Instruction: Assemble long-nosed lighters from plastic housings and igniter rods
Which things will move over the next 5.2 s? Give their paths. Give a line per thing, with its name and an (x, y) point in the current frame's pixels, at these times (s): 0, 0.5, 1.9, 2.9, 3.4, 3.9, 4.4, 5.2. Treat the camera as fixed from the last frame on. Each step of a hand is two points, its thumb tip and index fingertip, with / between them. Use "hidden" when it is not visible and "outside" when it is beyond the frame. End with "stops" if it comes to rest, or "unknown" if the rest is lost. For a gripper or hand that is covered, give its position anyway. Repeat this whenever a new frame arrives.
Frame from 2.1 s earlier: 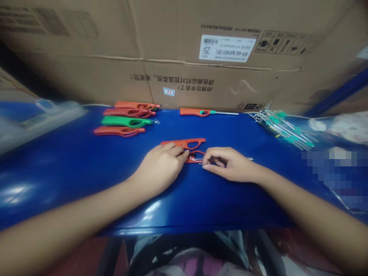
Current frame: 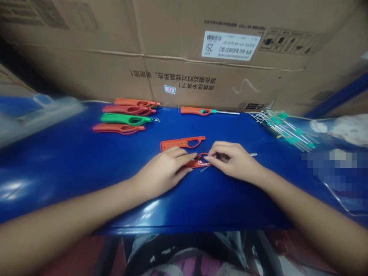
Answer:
left hand: (191, 167)/(199, 157) (195, 168)/(202, 159) (186, 164)/(199, 163) (187, 164)/(199, 165) (186, 164)/(198, 163) (183, 163)/(199, 162) (184, 163)/(198, 163) (182, 165)/(203, 163)
right hand: (206, 158)/(209, 162) (208, 158)/(207, 161) (210, 157)/(211, 156) (208, 162)/(206, 165) (212, 160)/(210, 163) (215, 166)/(213, 164) (216, 165)/(215, 170) (210, 159)/(210, 162)

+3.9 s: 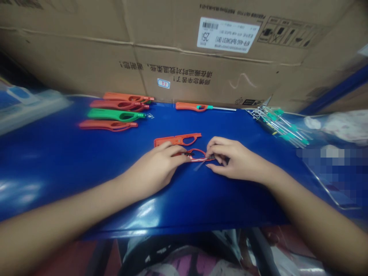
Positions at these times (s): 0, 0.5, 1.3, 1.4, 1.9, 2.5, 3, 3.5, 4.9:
left hand: (178, 162)/(194, 161) (178, 161)/(193, 162) (177, 163)/(199, 161) (177, 163)/(199, 162) (178, 164)/(200, 162) (184, 161)/(190, 156) (183, 160)/(190, 157) (180, 160)/(186, 156) (185, 160)/(201, 145)
right hand: (211, 164)/(208, 163) (212, 163)/(210, 168) (205, 157)/(206, 160) (204, 158)/(206, 160) (206, 158)/(206, 160) (205, 162)/(201, 164) (248, 116)/(251, 118) (262, 116)/(264, 113) (201, 159)/(203, 165)

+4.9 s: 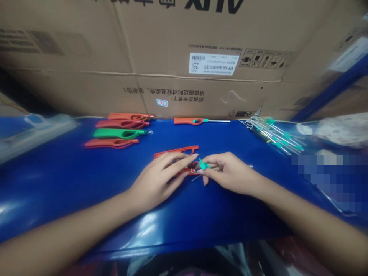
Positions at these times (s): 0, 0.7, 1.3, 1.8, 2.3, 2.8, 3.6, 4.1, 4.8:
green plastic trigger: (203, 165) (197, 177) (201, 166) (195, 169) (193, 172) (194, 172) (195, 174) (195, 174) (194, 172)
left hand: (184, 174)/(197, 158) (187, 180)/(192, 176) (186, 174)/(190, 164) (186, 175)/(190, 169) (186, 178)/(191, 172) (186, 178)/(194, 169) (185, 181)/(194, 172) (182, 181)/(193, 173) (181, 179)/(196, 175)
right hand: (199, 171)/(201, 177) (191, 185)/(196, 173) (209, 166)/(207, 169) (202, 172)/(202, 176) (201, 175)/(202, 179) (203, 176)/(204, 179) (207, 177)/(204, 178) (207, 178)/(207, 179) (206, 173)/(207, 173)

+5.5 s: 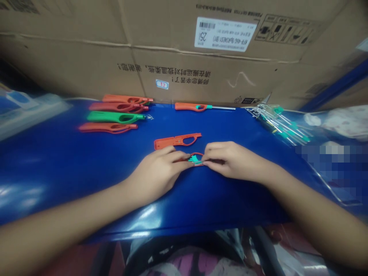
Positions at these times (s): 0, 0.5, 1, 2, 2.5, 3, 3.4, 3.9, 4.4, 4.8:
clear lighter fuel tank: hidden hidden hidden hidden hidden hidden (211, 113) (189, 151) (180, 148) (185, 156)
left hand: (183, 167)/(196, 164) (184, 165)/(199, 164) (177, 171)/(193, 166) (182, 164)/(193, 160) (183, 166)/(195, 161) (183, 166)/(196, 162) (190, 158)/(194, 142) (188, 151)/(193, 148) (189, 153)/(185, 149) (192, 161)/(190, 156)
right hand: (205, 163)/(203, 167) (204, 163)/(206, 168) (204, 163)/(205, 169) (223, 131)/(225, 135) (267, 110)/(271, 106) (263, 107)/(267, 104) (215, 119)/(218, 127) (192, 168)/(197, 161) (200, 168)/(200, 168) (201, 164)/(198, 163)

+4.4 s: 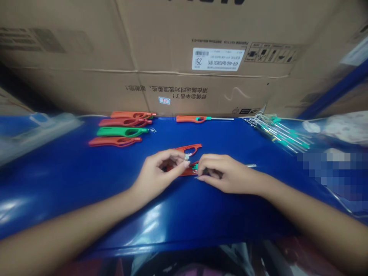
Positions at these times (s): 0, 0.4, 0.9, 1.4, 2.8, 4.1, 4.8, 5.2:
clear lighter fuel tank: (182, 159) (187, 167) stops
left hand: (190, 165)/(186, 161) (193, 172)/(191, 167) (194, 173)/(192, 169) (193, 174)/(191, 169) (194, 175)/(192, 172) (192, 174)/(193, 167) stops
right hand: (201, 179)/(201, 179) (202, 175)/(199, 174) (200, 170)/(200, 171) (200, 168)/(201, 169) (199, 169)/(199, 172) (199, 165)/(201, 165) stops

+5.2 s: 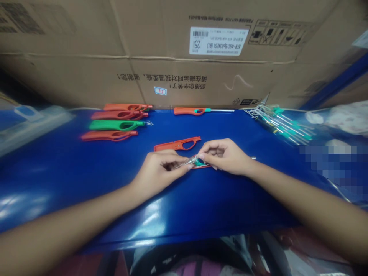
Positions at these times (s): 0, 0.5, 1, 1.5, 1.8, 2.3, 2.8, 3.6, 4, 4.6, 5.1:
orange lighter housing half with igniter rod: (195, 166) (195, 166) (195, 166) (195, 166) (195, 166) (195, 166) (190, 165) (185, 165) stops
clear lighter fuel tank: (184, 164) (184, 163) (184, 164) (183, 164) (183, 164) (183, 164) (179, 164) (175, 163) stops
left hand: (191, 167)/(193, 162) (192, 167)/(192, 163) (191, 167)/(193, 162) (191, 168)/(192, 162) (191, 168)/(191, 162) (192, 167)/(193, 162) (184, 168)/(185, 165) (181, 167)/(183, 166) (182, 166)/(183, 165) (182, 165)/(185, 164) (183, 167)/(184, 167)
right hand: (196, 160)/(199, 159) (196, 159)/(200, 160) (196, 162)/(198, 162) (195, 158)/(198, 159) (194, 158)/(200, 162) (196, 162)/(198, 163) (198, 156)/(196, 157) (201, 171)/(189, 162) (200, 169)/(189, 163) stops

